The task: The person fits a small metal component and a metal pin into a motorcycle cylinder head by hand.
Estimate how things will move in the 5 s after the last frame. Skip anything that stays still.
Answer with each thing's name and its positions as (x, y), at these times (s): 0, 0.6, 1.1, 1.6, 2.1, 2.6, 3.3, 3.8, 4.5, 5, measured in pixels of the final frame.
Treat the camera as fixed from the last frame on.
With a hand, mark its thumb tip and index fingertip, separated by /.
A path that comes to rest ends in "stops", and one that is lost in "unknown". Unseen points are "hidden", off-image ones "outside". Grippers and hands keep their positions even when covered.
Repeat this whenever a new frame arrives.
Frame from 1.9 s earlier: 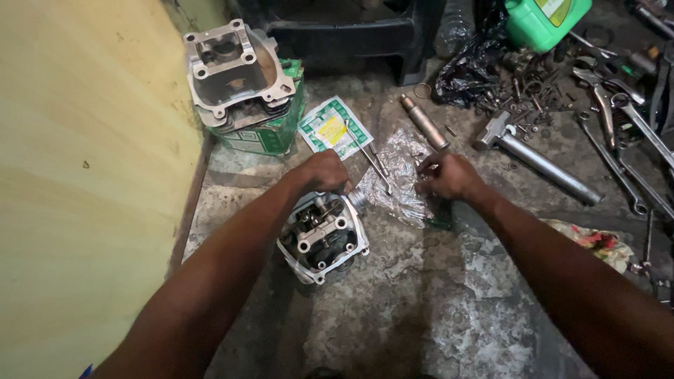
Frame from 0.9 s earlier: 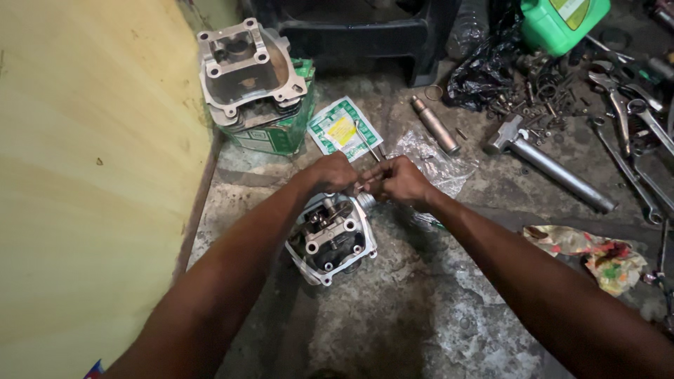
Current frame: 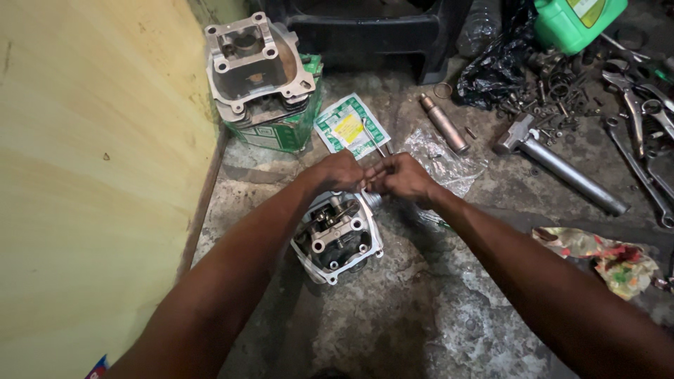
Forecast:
left hand: (361, 180)/(348, 184) (361, 174)/(357, 176) (364, 179)/(360, 174) (359, 170)/(358, 171) (354, 178)/(358, 180) (354, 173)/(358, 177) (360, 174)/(357, 181) (357, 175)/(356, 182) (362, 176)/(360, 180) (361, 176)/(363, 179)
right hand: (373, 185)/(368, 179) (368, 182)/(364, 181) (369, 181)/(364, 181) (366, 188)/(361, 182) (368, 183)/(361, 182) (367, 183)/(365, 186) (362, 180)/(365, 186) (360, 179)/(367, 184) (364, 180)/(369, 187) (366, 190)/(363, 188)

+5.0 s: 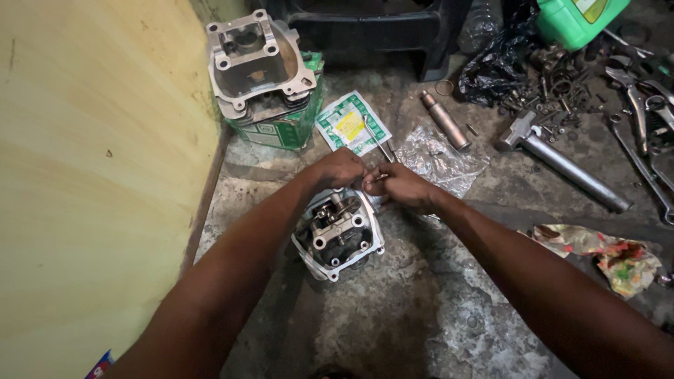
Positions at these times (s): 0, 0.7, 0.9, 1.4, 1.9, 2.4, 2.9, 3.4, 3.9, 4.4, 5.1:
small metal bolt: (440, 163) (440, 163) (440, 163) (439, 163) (439, 163) (395, 202) (382, 207) stops
right hand: (369, 188)/(366, 186) (365, 200)/(364, 181) (363, 199)/(363, 181) (400, 171)/(399, 160) (431, 162)/(436, 161) (404, 190)/(396, 194) (392, 200)/(385, 201) (385, 203)/(382, 204) (383, 203)/(385, 212) (382, 207)/(384, 210) (387, 208)/(383, 211)

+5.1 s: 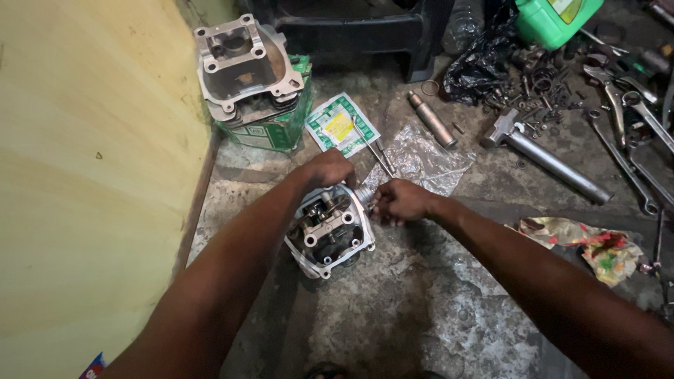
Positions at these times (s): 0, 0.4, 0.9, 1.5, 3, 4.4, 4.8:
short chrome socket wrench: (385, 159) (385, 159) (385, 159) (385, 158) (371, 174) stops
right hand: (377, 209)/(373, 212) (373, 207)/(373, 213) (369, 205)/(375, 217) (395, 176)/(393, 174) (387, 156)/(380, 166) (381, 167)/(386, 165) (386, 169)/(378, 169)

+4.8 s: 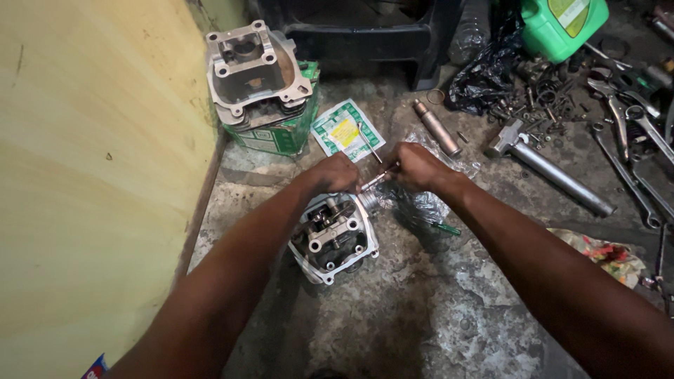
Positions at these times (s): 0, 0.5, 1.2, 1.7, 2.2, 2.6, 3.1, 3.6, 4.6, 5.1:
left hand: (357, 192)/(355, 186) (356, 177)/(361, 184) (359, 181)/(353, 189) (354, 181)/(363, 187) (348, 189)/(348, 192) (356, 194)/(356, 193) (357, 186)/(361, 187) (358, 183)/(356, 188) (364, 188)/(357, 183) (366, 187)/(363, 184)
right hand: (389, 175)/(381, 174) (388, 176)/(384, 172) (385, 164)/(392, 169) (385, 159)/(379, 166) (383, 166)/(389, 163) (382, 169)/(391, 164) (384, 167)/(391, 167) (384, 167)/(394, 169) (386, 157)/(399, 179) (387, 166)/(390, 168)

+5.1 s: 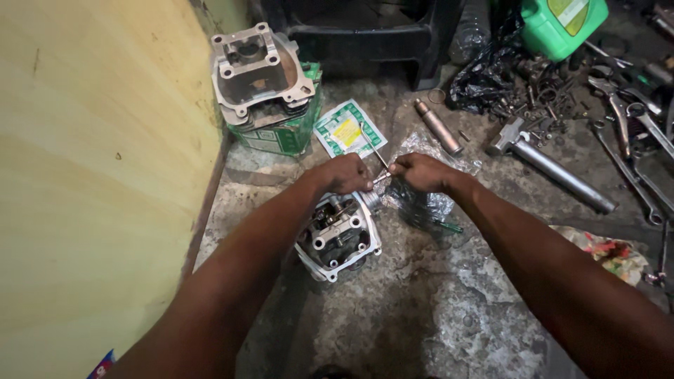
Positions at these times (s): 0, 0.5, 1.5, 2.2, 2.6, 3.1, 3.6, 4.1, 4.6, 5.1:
short chrome socket wrench: (382, 177) (381, 179) (388, 202) stops
left hand: (369, 187)/(365, 185) (368, 188)/(363, 184) (365, 184)/(352, 176) (363, 186)/(345, 183) (362, 185)/(344, 183) (359, 188)/(344, 188) stops
right hand: (390, 166)/(392, 168) (394, 171)/(383, 169) (408, 192)/(399, 192) (397, 191)/(400, 191) (406, 197)/(398, 192) (404, 200)/(401, 196) (401, 196)/(399, 195) (404, 202)/(401, 197) (399, 190)/(407, 197) (400, 194)/(395, 195)

